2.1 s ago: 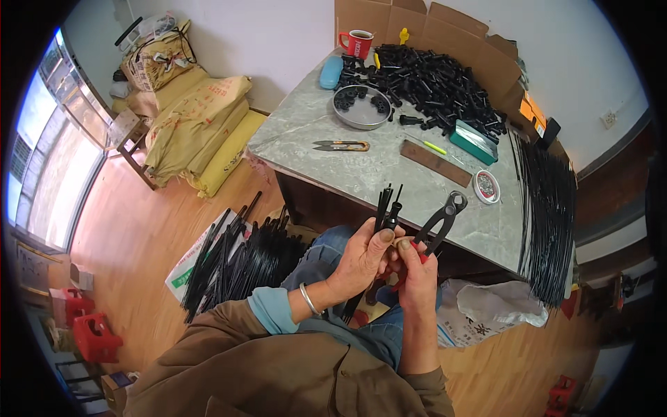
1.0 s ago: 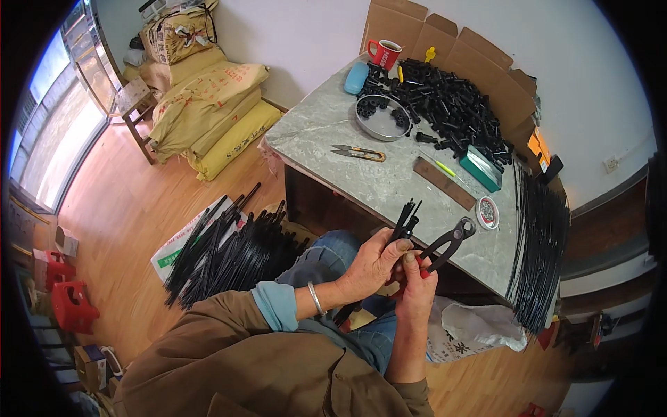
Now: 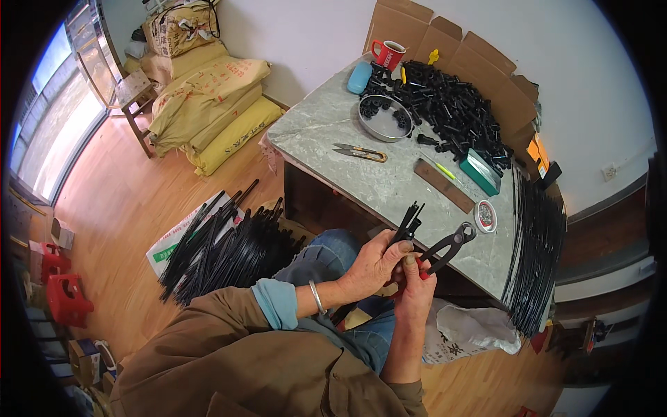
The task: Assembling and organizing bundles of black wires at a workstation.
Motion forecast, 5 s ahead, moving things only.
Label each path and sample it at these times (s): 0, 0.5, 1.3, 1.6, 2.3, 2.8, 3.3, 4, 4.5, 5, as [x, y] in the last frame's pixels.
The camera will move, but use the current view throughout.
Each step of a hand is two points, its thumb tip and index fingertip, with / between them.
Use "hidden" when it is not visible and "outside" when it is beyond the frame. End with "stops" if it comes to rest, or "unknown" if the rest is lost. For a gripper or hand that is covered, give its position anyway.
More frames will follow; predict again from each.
red-handled pincers: [439, 255] [433, 260] [414, 310] [417, 316] [424, 317] [414, 303] [440, 236] [445, 232] stops
left hand: [408, 242]/[408, 247] [408, 243]/[408, 251] [408, 240]/[405, 268] [415, 247]/[408, 274] [410, 243]/[408, 272] [415, 245]/[409, 265] [410, 240]/[395, 248] [418, 247]/[399, 257] [417, 246]/[402, 255] [417, 224]/[402, 240]
right hand: [411, 254]/[405, 256] [409, 257]/[404, 261] [409, 332]/[401, 317] [411, 331]/[401, 318] [417, 331]/[406, 325] [405, 316]/[408, 312] [435, 242]/[449, 238] unknown

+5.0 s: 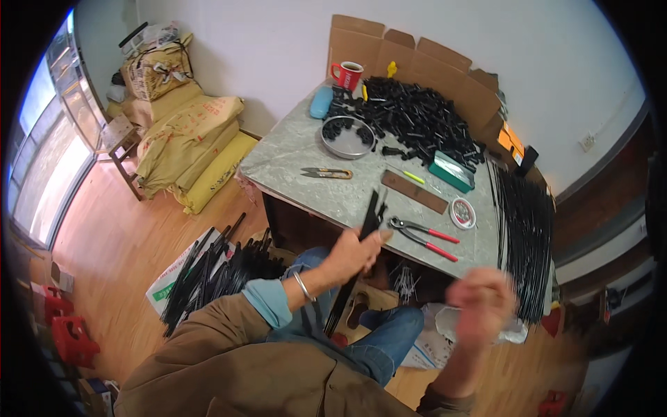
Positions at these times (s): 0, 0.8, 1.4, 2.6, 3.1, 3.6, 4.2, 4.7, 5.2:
bundle of black wire ribs: [352, 266] [445, 316] [361, 295] [368, 299] [371, 284] [381, 272] [374, 277] stops
small round black plastic cap: hidden hidden hidden hidden hidden hidden [377, 151] [390, 225] [391, 225]
left hand: [387, 231]/[376, 248] [434, 323]/[440, 305] [382, 265]/[379, 269] [403, 263]/[400, 268] [403, 245]/[400, 248] [366, 145]/[369, 139] [377, 155]/[376, 153] [387, 219]/[396, 223] [389, 219]/[395, 222]
right hand: [476, 282]/[471, 283] [448, 312]/[446, 311] [373, 280]/[378, 283] [393, 279]/[389, 275] [385, 263]/[386, 260] [395, 256]/[396, 257] [393, 256]/[389, 259] [382, 248]/[375, 249] [381, 249]/[376, 251]

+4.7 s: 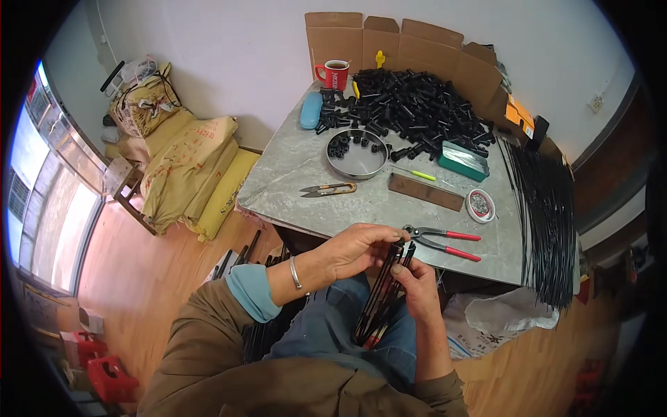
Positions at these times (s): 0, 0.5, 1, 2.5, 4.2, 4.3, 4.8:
bundle of black wire ribs: [382, 294] [386, 295] [387, 295] [391, 304] [369, 309] stops
small round black plastic cap: [400, 240] [402, 240] [403, 238] [408, 262] [379, 266] stops
left hand: [396, 235]/[407, 236] [398, 235]/[405, 236] [399, 231]/[400, 234] [401, 268]/[411, 257] [390, 278]/[387, 280] [391, 274]/[387, 278] [366, 243]/[382, 270]
right hand: [395, 266]/[388, 266] [395, 266]/[389, 269] [395, 266]/[392, 270] [395, 280]/[401, 291] [383, 281]/[383, 290] [385, 280]/[386, 288] [398, 259]/[394, 274]

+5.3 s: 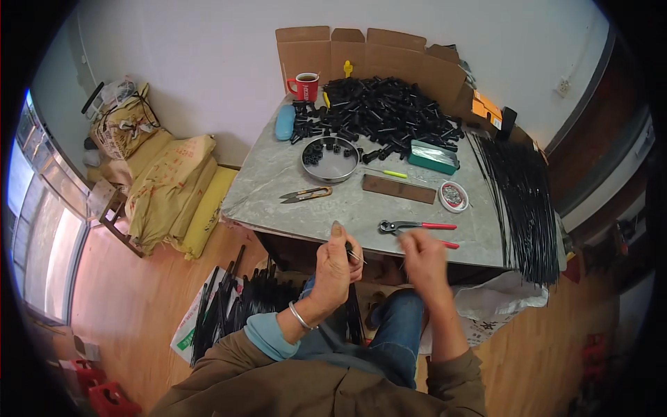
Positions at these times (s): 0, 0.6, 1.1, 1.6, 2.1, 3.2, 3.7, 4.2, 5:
red-handled pincers: [416, 229] [434, 214] [403, 266] [384, 296] [390, 309] [407, 302] [406, 299] [398, 314] [448, 240]
bundle of black wire ribs: [351, 297] [333, 302] [335, 303] [335, 306] [337, 312] [342, 312] [339, 315] [338, 313] [343, 306]
left hand: [333, 225]/[351, 260] [325, 233]/[350, 267] [331, 234]/[357, 263] [335, 235]/[360, 264] [350, 249]/[367, 275] [364, 259]/[372, 276] [360, 255]/[369, 277] [355, 254]/[369, 283] [347, 251]/[363, 280]
right hand: [404, 238]/[405, 242] [433, 233]/[438, 234] [433, 271]/[428, 260] [388, 321]/[392, 311] [398, 328]/[393, 324] [414, 321]/[411, 309] [406, 325]/[404, 314] [395, 328]/[384, 331] [454, 244]/[456, 239]

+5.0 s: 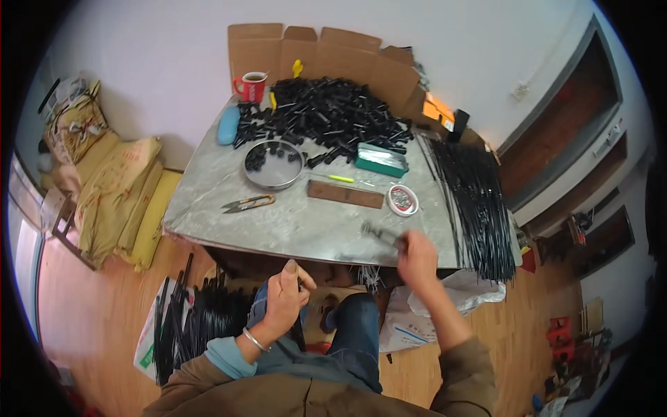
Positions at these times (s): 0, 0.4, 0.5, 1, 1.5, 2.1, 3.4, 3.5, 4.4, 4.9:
red-handled pincers: [396, 242] [392, 187] [392, 188] [395, 193] [391, 182] [395, 193] [325, 259] [324, 260] [313, 281] [332, 319]
bundle of black wire ribs: [294, 318] [308, 312] [314, 313] [317, 316] [315, 315] [301, 311] [289, 319] [287, 319] [278, 318] [277, 319]
left hand: [291, 261]/[311, 289] [286, 252]/[303, 280] [291, 251]/[307, 278] [295, 254]/[310, 281] [289, 256]/[315, 280] [313, 271]/[329, 271] [279, 267]/[300, 255] [280, 268]/[301, 256] [266, 254]/[297, 269] [273, 252]/[305, 284]
right hand: [402, 246]/[404, 240] [395, 194]/[397, 194] [397, 194]/[398, 194] [400, 199]/[401, 198] [394, 189]/[395, 191] [382, 203]/[380, 207] [305, 268]/[300, 271] [305, 268]/[300, 272] [300, 299]/[292, 281] [329, 338]/[314, 323]

